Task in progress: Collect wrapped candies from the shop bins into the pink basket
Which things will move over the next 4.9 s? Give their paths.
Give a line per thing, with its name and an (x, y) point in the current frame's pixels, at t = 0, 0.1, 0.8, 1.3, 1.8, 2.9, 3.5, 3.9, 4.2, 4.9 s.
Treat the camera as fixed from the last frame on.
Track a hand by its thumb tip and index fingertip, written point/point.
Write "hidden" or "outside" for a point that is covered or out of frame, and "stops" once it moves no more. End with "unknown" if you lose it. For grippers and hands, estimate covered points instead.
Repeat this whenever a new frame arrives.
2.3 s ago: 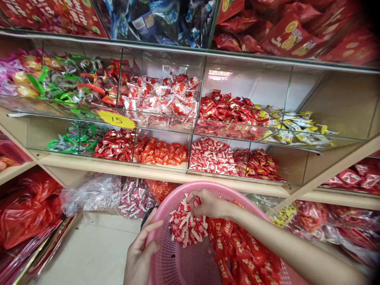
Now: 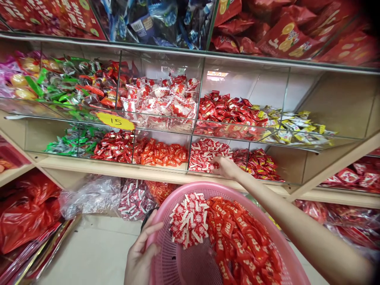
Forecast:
red and white wrapped candy: (214, 165) (214, 165) (194, 216) hidden hidden hidden hidden hidden hidden hidden
red and white wrapped candy: hidden hidden hidden hidden hidden hidden hidden (208, 161) (209, 161) (196, 193)
right hand: (213, 171)/(212, 164) (213, 169)/(211, 165) (196, 226)/(192, 218) (192, 219)/(191, 211) (177, 213)/(174, 206) (184, 205)/(187, 203) (206, 160)/(205, 156) (204, 162)/(205, 161) (205, 161)/(204, 159) (195, 195)/(197, 192)

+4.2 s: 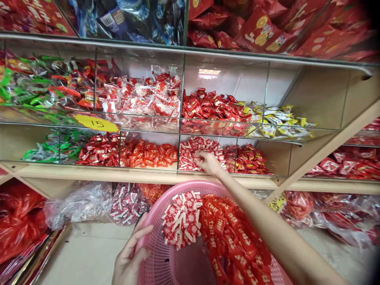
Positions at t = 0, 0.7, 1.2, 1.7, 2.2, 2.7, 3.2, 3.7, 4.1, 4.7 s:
red and white wrapped candy: (199, 159) (186, 193) hidden hidden hidden hidden hidden hidden hidden hidden
red and white wrapped candy: hidden hidden hidden hidden (195, 161) (204, 163) (193, 191) hidden hidden hidden
red and white wrapped candy: hidden hidden hidden hidden hidden hidden hidden hidden (207, 158) (193, 186)
right hand: (195, 160)/(195, 158) (184, 195)/(187, 191) (188, 182)/(191, 182) (192, 168)/(198, 162) (195, 164)/(197, 159) (201, 167)/(204, 165) (196, 196)/(201, 196) (195, 181)/(200, 185) (207, 163)/(206, 157) (198, 189)/(193, 186)

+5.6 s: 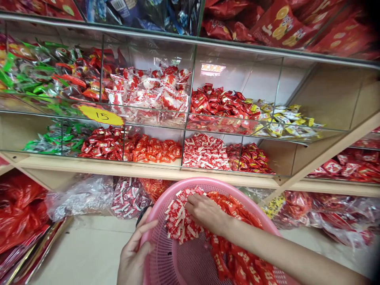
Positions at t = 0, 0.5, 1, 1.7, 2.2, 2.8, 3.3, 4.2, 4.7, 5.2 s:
red and white wrapped candy: hidden hidden (203, 156) (192, 183) hidden hidden hidden hidden hidden hidden
red and white wrapped candy: hidden hidden hidden hidden hidden (222, 147) (216, 153) (179, 192) hidden hidden
right hand: (191, 210)/(190, 212) (188, 215)/(190, 205) (208, 158)/(202, 158) (196, 185)/(192, 183) (192, 191)/(190, 190) (224, 152)/(223, 152) (216, 156)/(213, 153) (183, 194)/(176, 190) (219, 163)/(209, 162) (201, 172)/(197, 169)

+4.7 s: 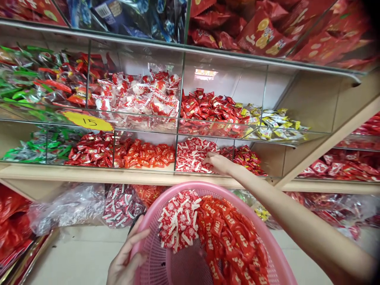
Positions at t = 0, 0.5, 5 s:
right hand: (213, 166)/(203, 166) (195, 177)/(191, 174) (209, 159)/(208, 162)

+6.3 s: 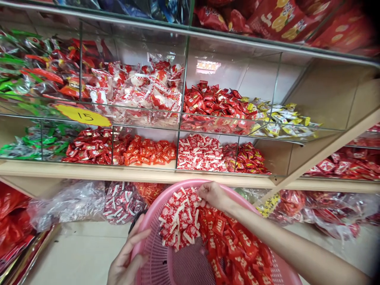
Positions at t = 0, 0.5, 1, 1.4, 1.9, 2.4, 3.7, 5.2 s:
pink plastic basket: (212, 248) (212, 247) (212, 246) (213, 247) (213, 247) (213, 248) hidden (215, 260)
red and white wrapped candy: hidden hidden (211, 157) (212, 164) (205, 192) (196, 196) hidden hidden
right hand: (197, 192)/(199, 197) (200, 179)/(205, 185) (211, 161)/(214, 159) (211, 164)/(214, 161) (206, 199)/(205, 194) (199, 199)/(199, 194) (215, 157)/(214, 153) (204, 229)/(199, 215)

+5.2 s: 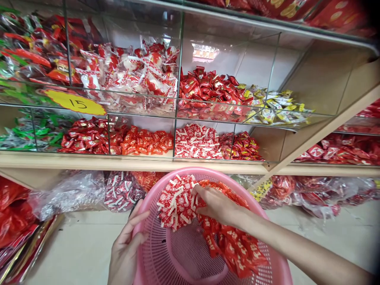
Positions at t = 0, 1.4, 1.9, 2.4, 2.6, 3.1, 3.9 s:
red and white wrapped candy: hidden hidden hidden (204, 141) (204, 142) (193, 189) hidden
right hand: (200, 210)/(196, 199) (199, 143)/(204, 138) (197, 144)/(203, 141) (202, 150)/(202, 145) (203, 148)/(203, 145) (194, 195)/(194, 191) (194, 213)/(193, 213)

